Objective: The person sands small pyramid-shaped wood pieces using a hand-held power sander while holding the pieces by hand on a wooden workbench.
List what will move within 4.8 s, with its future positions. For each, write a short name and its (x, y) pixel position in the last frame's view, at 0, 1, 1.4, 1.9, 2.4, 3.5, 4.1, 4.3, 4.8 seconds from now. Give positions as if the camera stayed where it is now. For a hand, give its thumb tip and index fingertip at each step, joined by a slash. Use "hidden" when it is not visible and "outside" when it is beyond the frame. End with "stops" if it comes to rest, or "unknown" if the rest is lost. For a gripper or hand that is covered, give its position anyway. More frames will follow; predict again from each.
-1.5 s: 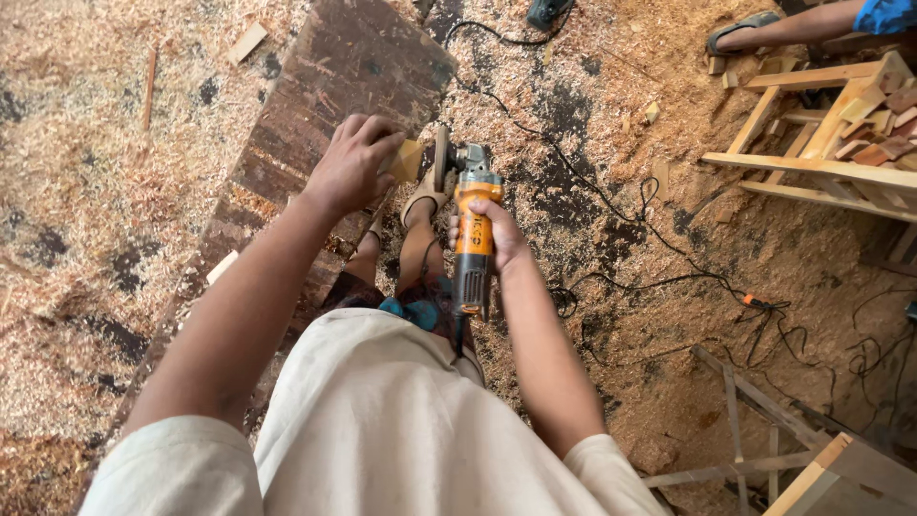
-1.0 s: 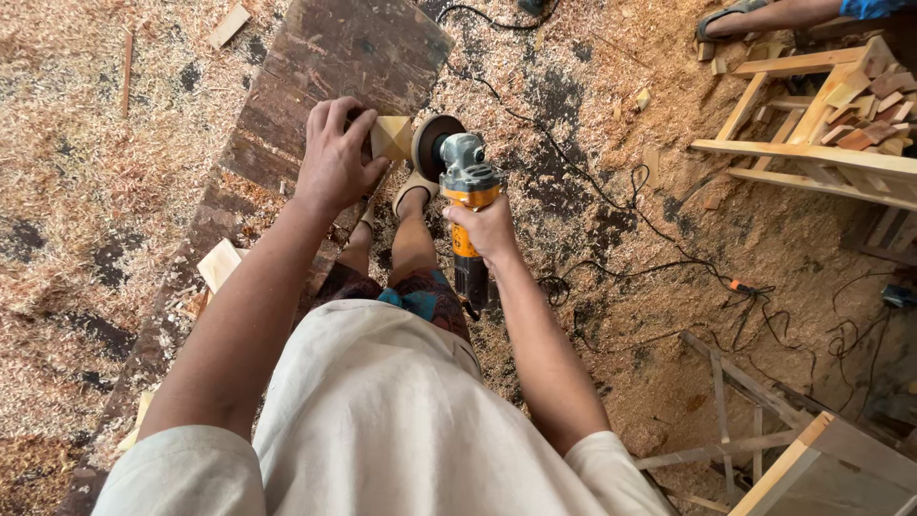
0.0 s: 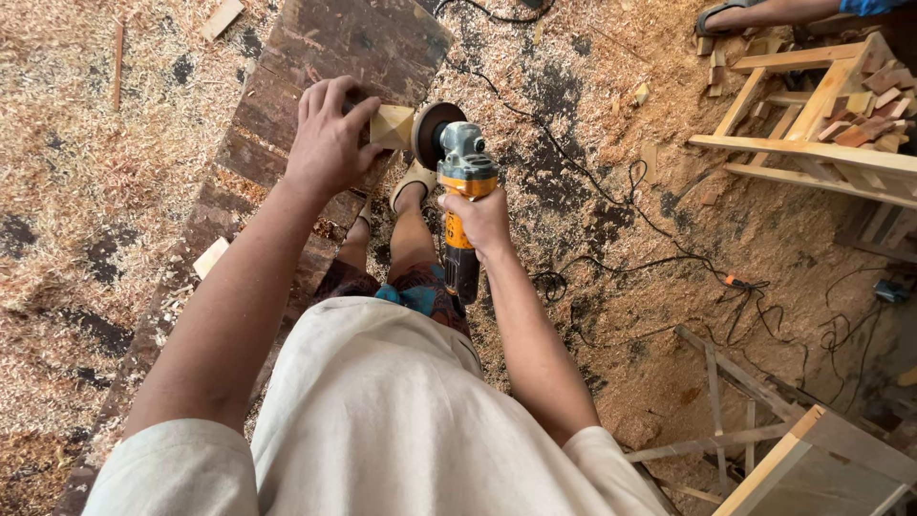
orange and grey power sander: (464, 193) (461, 190) (454, 189) (451, 189) (476, 193) (496, 207) (464, 196) (450, 193) (461, 192)
pale yellow wooden pyramid: (391, 128) (391, 126) (389, 125) (388, 125) (393, 126) (371, 123) (389, 128) stops
left hand: (374, 149)/(373, 102) (377, 148)/(374, 106) (377, 150)/(374, 107) (377, 149)/(375, 106) (375, 151)/(374, 110) (365, 148)/(352, 95) (373, 153)/(372, 105) stops
right hand: (444, 202)/(448, 189) (440, 197)/(447, 188) (433, 196)/(438, 188) (431, 198)/(437, 189) (453, 198)/(459, 188) (476, 206)/(483, 196) (443, 204)/(448, 192) (429, 199)/(431, 188) (439, 195)/(442, 187)

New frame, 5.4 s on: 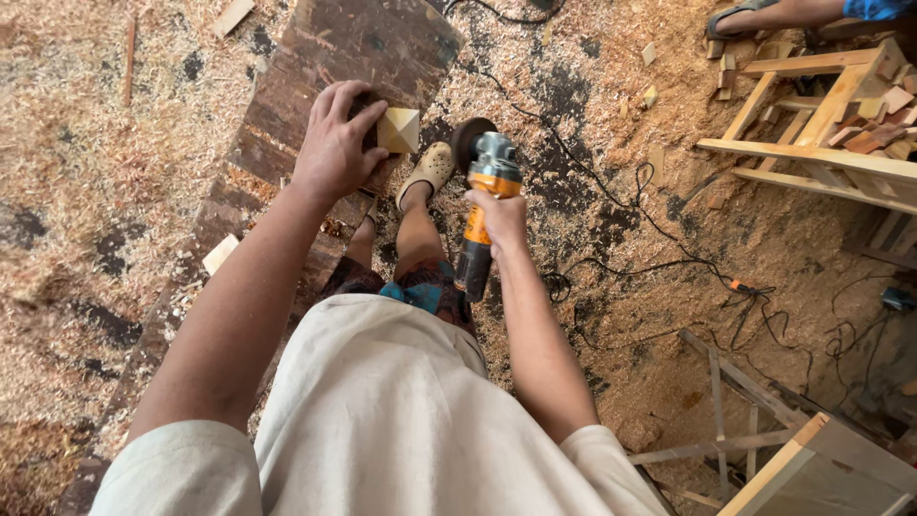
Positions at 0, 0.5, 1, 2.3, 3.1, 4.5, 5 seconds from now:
orange and grey power sander: (490, 198) (499, 203) (464, 191) (455, 191) (461, 192) (492, 201) (493, 203)
left hand: (385, 158)/(380, 106) (377, 140)/(403, 93) (383, 152)/(380, 104) (385, 155)/(382, 107) (384, 156)/(381, 107) (391, 159)/(363, 106) (380, 148)/(379, 99)
right hand: (468, 196)/(476, 186) (481, 203)/(488, 194) (442, 197)/(444, 183) (432, 195)/(434, 187) (438, 199)/(441, 188) (472, 201)/(478, 192) (472, 206)/(479, 196)

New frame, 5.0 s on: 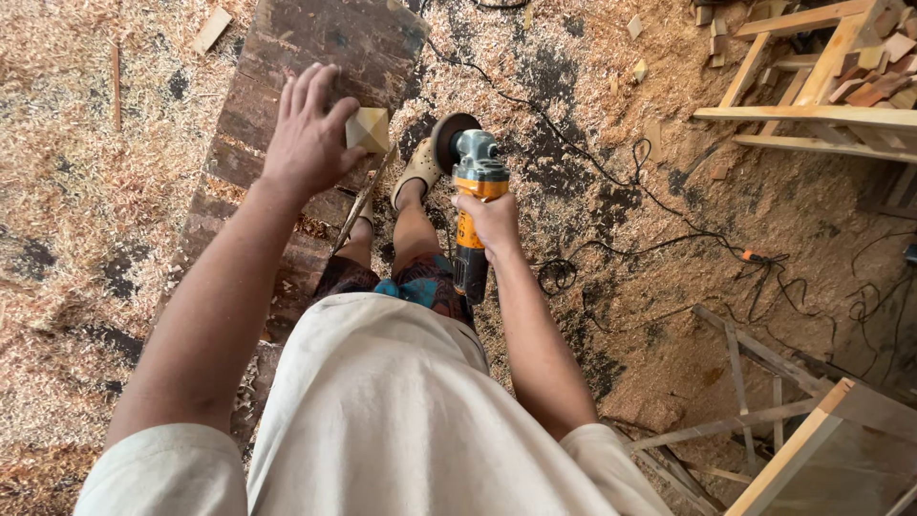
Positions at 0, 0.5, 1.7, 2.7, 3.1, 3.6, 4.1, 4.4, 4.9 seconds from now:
orange and grey power sander: (477, 198) (433, 189) (453, 191) (447, 186) (504, 199) (498, 196) (479, 211) (458, 222) (472, 218)
pale yellow wooden pyramid: (367, 130) (366, 131) (374, 132) (376, 130) (374, 137) (382, 150) (282, 263) (298, 284) (334, 212)
left hand: (359, 153)/(353, 104) (357, 159)/(353, 111) (361, 163)/(355, 113) (361, 163)/(357, 113) (372, 173)/(360, 98) (380, 171)/(375, 127) (297, 283)/(271, 228) (284, 282)/(289, 264) (322, 216)/(323, 178)
right hand: (455, 203)/(463, 193) (412, 196)/(415, 186) (430, 196)/(435, 188) (425, 191)/(433, 181) (483, 199)/(492, 190) (477, 196)/(483, 185) (456, 213)/(459, 199) (440, 228)/(443, 211) (455, 215)/(458, 199)

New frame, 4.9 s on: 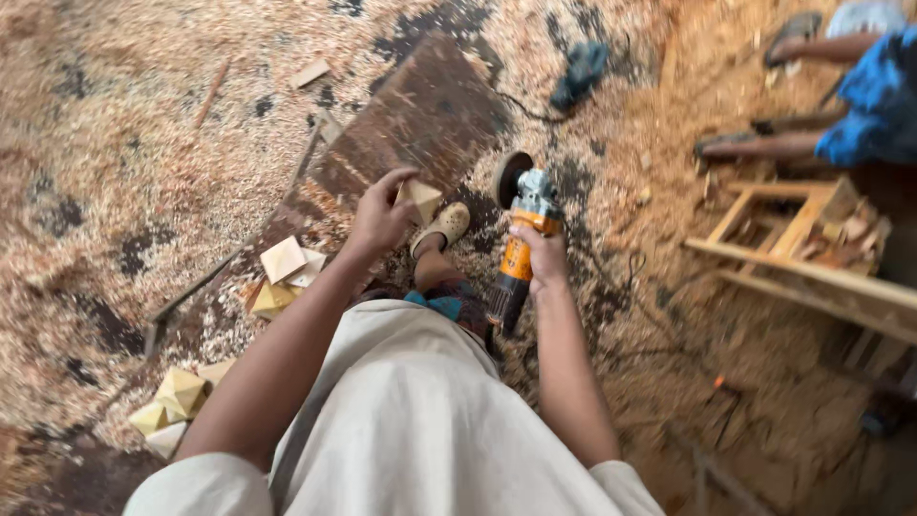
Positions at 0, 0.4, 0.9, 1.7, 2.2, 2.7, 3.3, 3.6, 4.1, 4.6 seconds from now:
orange and grey power sander: (526, 238) (511, 249) (498, 237) (491, 237) (496, 253) (546, 260) (541, 246) (522, 231) (440, 242) (494, 236)
pale yellow wooden pyramid: (418, 201) (479, 166) (486, 163) (487, 162) (483, 161) (492, 170) (378, 237) (278, 352) (199, 406) (190, 406)
reddish-tan wooden pyramid: (285, 298) (285, 298) (285, 298) (285, 298) (285, 298) (285, 298) (285, 298) (285, 298) (285, 298) (331, 251)
left hand: (408, 201)/(418, 171) (456, 166)/(469, 146) (459, 175)/(472, 152) (461, 176)/(476, 154) (461, 188)/(477, 150) (474, 199)/(485, 147) (379, 236)/(377, 218) (306, 347)/(266, 324) (230, 399)/(182, 390) (286, 322)/(245, 291)
right hand: (513, 232)/(516, 221) (516, 232)/(499, 225) (509, 222)/(482, 217) (501, 221)/(474, 215) (508, 239)/(482, 234) (556, 240)/(532, 235) (552, 229)/(530, 225) (510, 227)/(508, 206) (424, 247)/(424, 228) (476, 241)/(476, 220)

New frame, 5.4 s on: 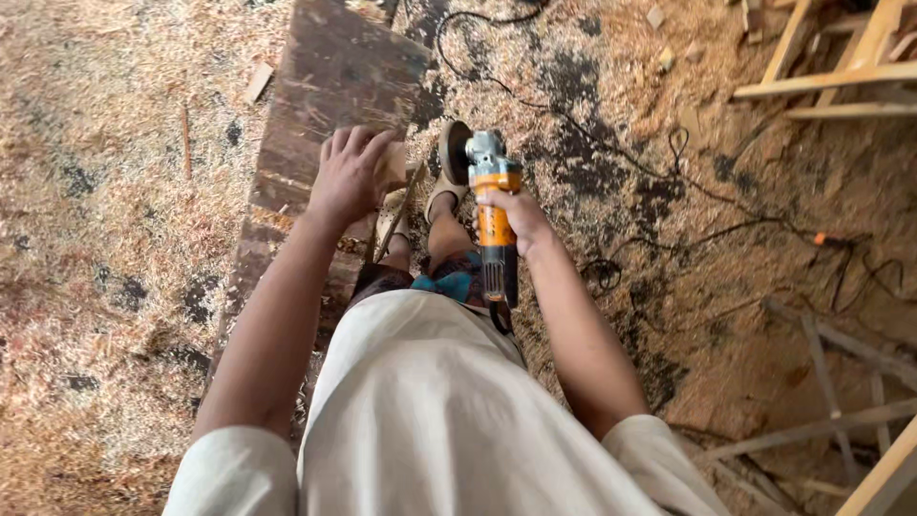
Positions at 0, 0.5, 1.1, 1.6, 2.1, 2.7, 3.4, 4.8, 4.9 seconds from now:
orange and grey power sander: (493, 205) (483, 202) (465, 207) (465, 208) (484, 206) (484, 209) (467, 213) (495, 211) (498, 209)
reddish-tan wooden pyramid: (390, 162) (403, 144) (408, 145) (413, 146) (395, 140) (400, 148) (409, 151) (393, 144) (395, 140)
left hand: (386, 184)/(388, 135) (399, 166)/(399, 118) (401, 162)/(404, 120) (398, 161)/(405, 122) (393, 157)/(397, 105) (389, 169)/(391, 123) (393, 159)/(401, 133) (406, 169)/(365, 118) (399, 167)/(373, 123)
right hand: (480, 199)/(477, 188) (485, 182)/(461, 185) (468, 184)/(444, 191) (466, 188)/(442, 192) (487, 186)/(463, 192) (484, 190)/(462, 197) (466, 192)/(447, 196) (496, 191)/(474, 199) (499, 192)/(477, 199)

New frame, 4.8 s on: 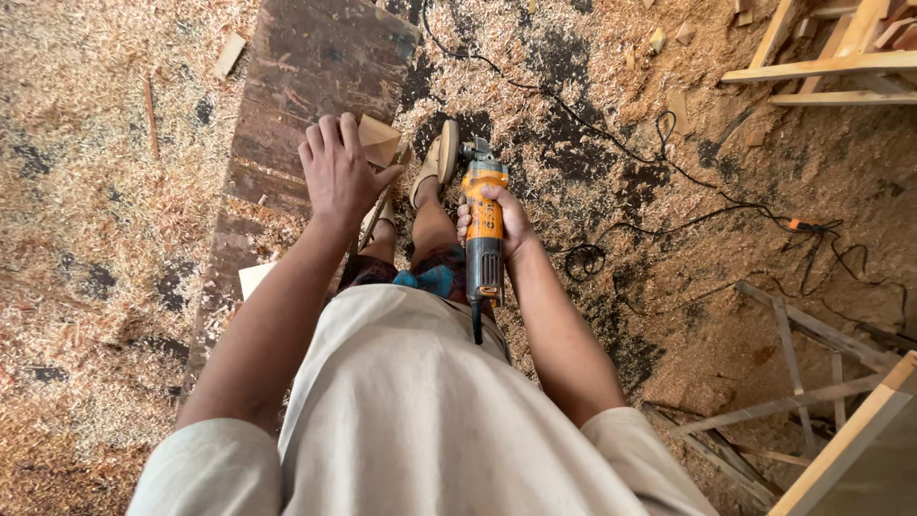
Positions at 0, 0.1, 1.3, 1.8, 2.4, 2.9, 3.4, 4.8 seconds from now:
orange and grey power sander: (484, 211) (487, 209) (448, 216) (449, 214) (473, 212) (457, 212) (449, 213) (481, 215)
reddish-tan wooden pyramid: (377, 140) (378, 136) (386, 149) (387, 151) (363, 137) (385, 152) stops
left hand: (391, 168)/(346, 115) (383, 166)/(353, 120) (364, 167)/(375, 130) (366, 169)/(375, 133) (364, 167)/(336, 113) (373, 173)/(374, 133) (370, 171)/(378, 136) (383, 182)/(376, 134)
right hand: (484, 191)/(462, 197) (488, 192)/(466, 197) (447, 195)/(425, 197) (447, 195)/(426, 199) (473, 195)/(451, 199) (455, 193)/(434, 195) (448, 193)/(422, 191) (480, 198)/(460, 202)

